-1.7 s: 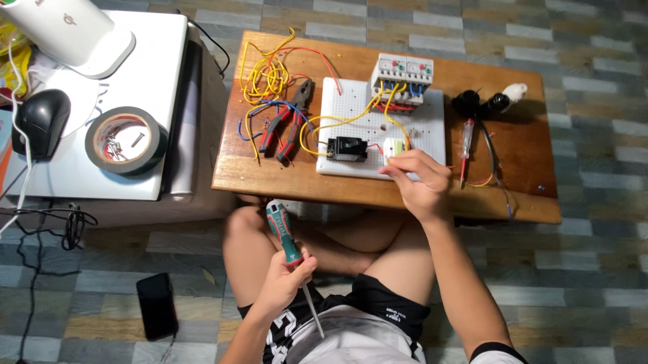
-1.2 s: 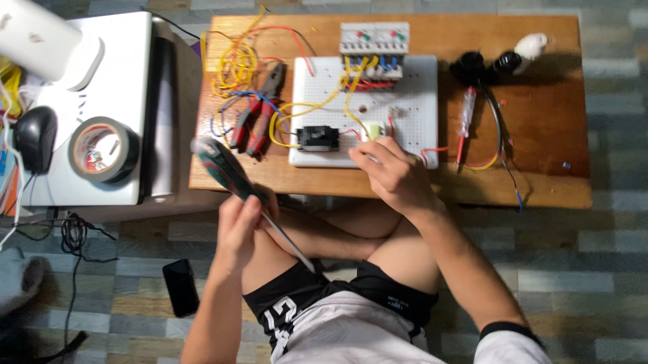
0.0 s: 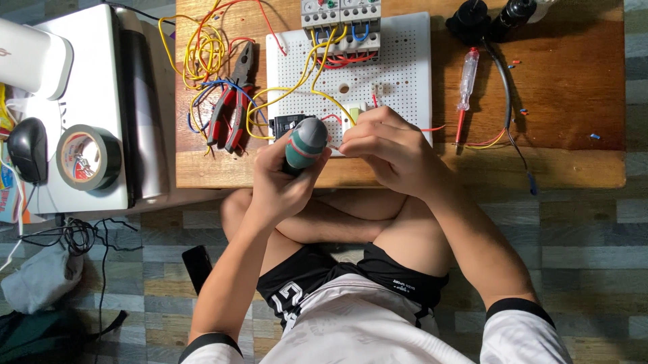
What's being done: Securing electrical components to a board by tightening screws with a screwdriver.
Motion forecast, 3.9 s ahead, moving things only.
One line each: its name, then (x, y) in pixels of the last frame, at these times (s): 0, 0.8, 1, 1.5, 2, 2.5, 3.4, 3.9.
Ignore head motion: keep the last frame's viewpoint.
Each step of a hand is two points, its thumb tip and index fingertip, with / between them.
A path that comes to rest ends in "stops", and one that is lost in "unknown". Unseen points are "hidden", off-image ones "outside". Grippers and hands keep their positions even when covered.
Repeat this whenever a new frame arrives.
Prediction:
green-handled screwdriver: (302, 152) (305, 155) (201, 126) (243, 72) (269, 75) (278, 85) (288, 93) (272, 89)
short yellow wire: (313, 91) (314, 90) (314, 88) (317, 88) (319, 87) (322, 87) stops
left hand: (328, 149)/(325, 154) (327, 155)/(321, 156) (237, 146)/(244, 125) (280, 85)/(284, 81) (284, 76)/outside (276, 48)/outside (314, 33)/outside (309, 21)/outside
right hand: (350, 148)/(335, 151) (346, 152)/(337, 155) (348, 136)/(338, 146) (352, 146)/(343, 143) (354, 144)/(342, 140) (355, 142)/(344, 141) (355, 146)/(345, 144) (363, 144)/(341, 137)

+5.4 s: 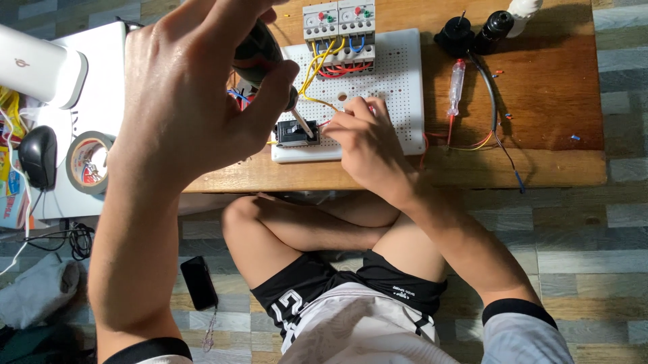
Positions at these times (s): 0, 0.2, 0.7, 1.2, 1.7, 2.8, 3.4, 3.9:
green-handled screwdriver: (265, 66) (267, 68) (284, 87) (282, 87) (270, 90) (281, 95) (264, 89) (267, 95)
left hand: (284, 71)/(276, 10) (290, 75)/(282, 4) (269, 70)/(267, 30) (272, 63)/(262, 29) (291, 52)/(234, 16) (261, 67)/(283, 12) (236, 74)/(241, 28) (224, 82)/(249, 30)

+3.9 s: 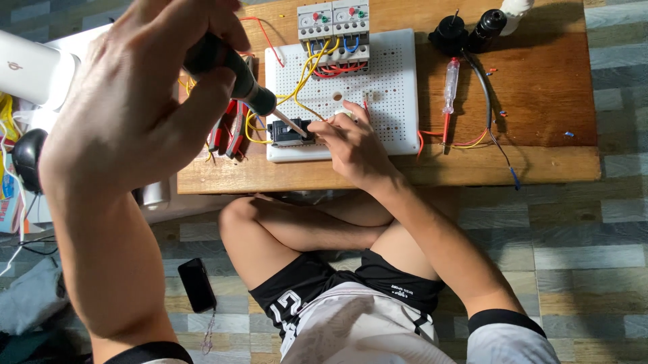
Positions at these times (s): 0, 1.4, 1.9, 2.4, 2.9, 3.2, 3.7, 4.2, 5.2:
green-handled screwdriver: (256, 96) (248, 98) (246, 99) (243, 97) (246, 92) (264, 103) (263, 98) (254, 97) (252, 79)
left hand: (212, 83)/(235, 31) (229, 50)/(195, 62) (226, 52)/(197, 61) (226, 47)/(193, 47) (286, 69)/(220, 68) (275, 34)/(237, 40) (271, 33)/(220, 32) (263, 32)/(213, 25) (295, 79)/(254, 28)
right hand: (321, 134)/(311, 127) (332, 137)/(313, 128) (331, 140)/(321, 95) (329, 136)/(321, 118) stops

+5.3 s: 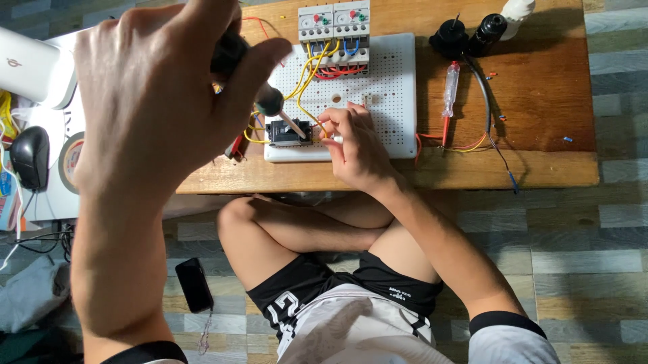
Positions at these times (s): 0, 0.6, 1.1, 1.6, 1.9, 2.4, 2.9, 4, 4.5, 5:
green-handled screwdriver: (266, 98) (275, 104) (263, 89) (263, 88) (277, 106) (263, 83) (269, 84) (278, 101) stops
left hand: (282, 32)/(224, 48) (261, 65)/(248, 51) (265, 87)/(262, 51) (259, 93)/(261, 45) (260, 63)/(237, 51) (263, 87)/(254, 33) (265, 88)/(262, 39) (302, 50)/(242, 39) (281, 45)/(245, 20) (261, 63)/(246, 25)

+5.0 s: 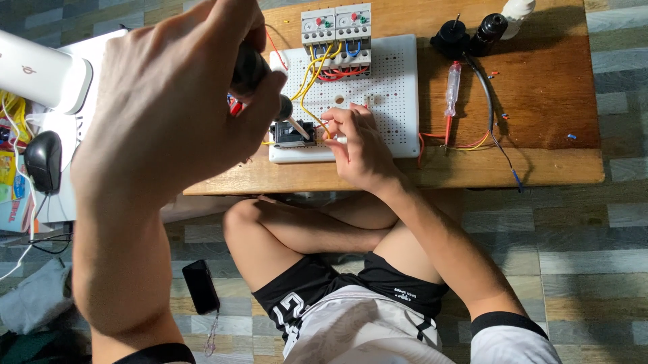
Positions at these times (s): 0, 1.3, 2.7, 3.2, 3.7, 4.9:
green-handled screwdriver: (281, 103) (272, 89) (277, 98) (267, 89) (274, 101) (279, 80)
left hand: (263, 66)/(248, 30) (276, 92)/(259, 46) (273, 97)/(277, 40) (284, 74)/(252, 19) (287, 25)/(220, 20) (274, 82)/(273, 43)

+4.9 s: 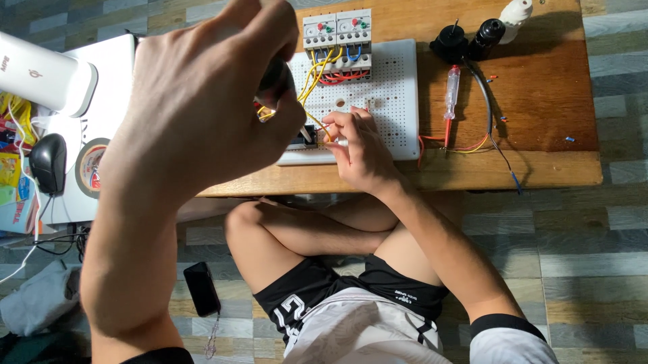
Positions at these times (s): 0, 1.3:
green-handled screwdriver: (281, 83) (291, 104)
short yellow wire: (304, 105) (316, 114)
left hand: (276, 85)/(275, 47) (287, 76)/(282, 27)

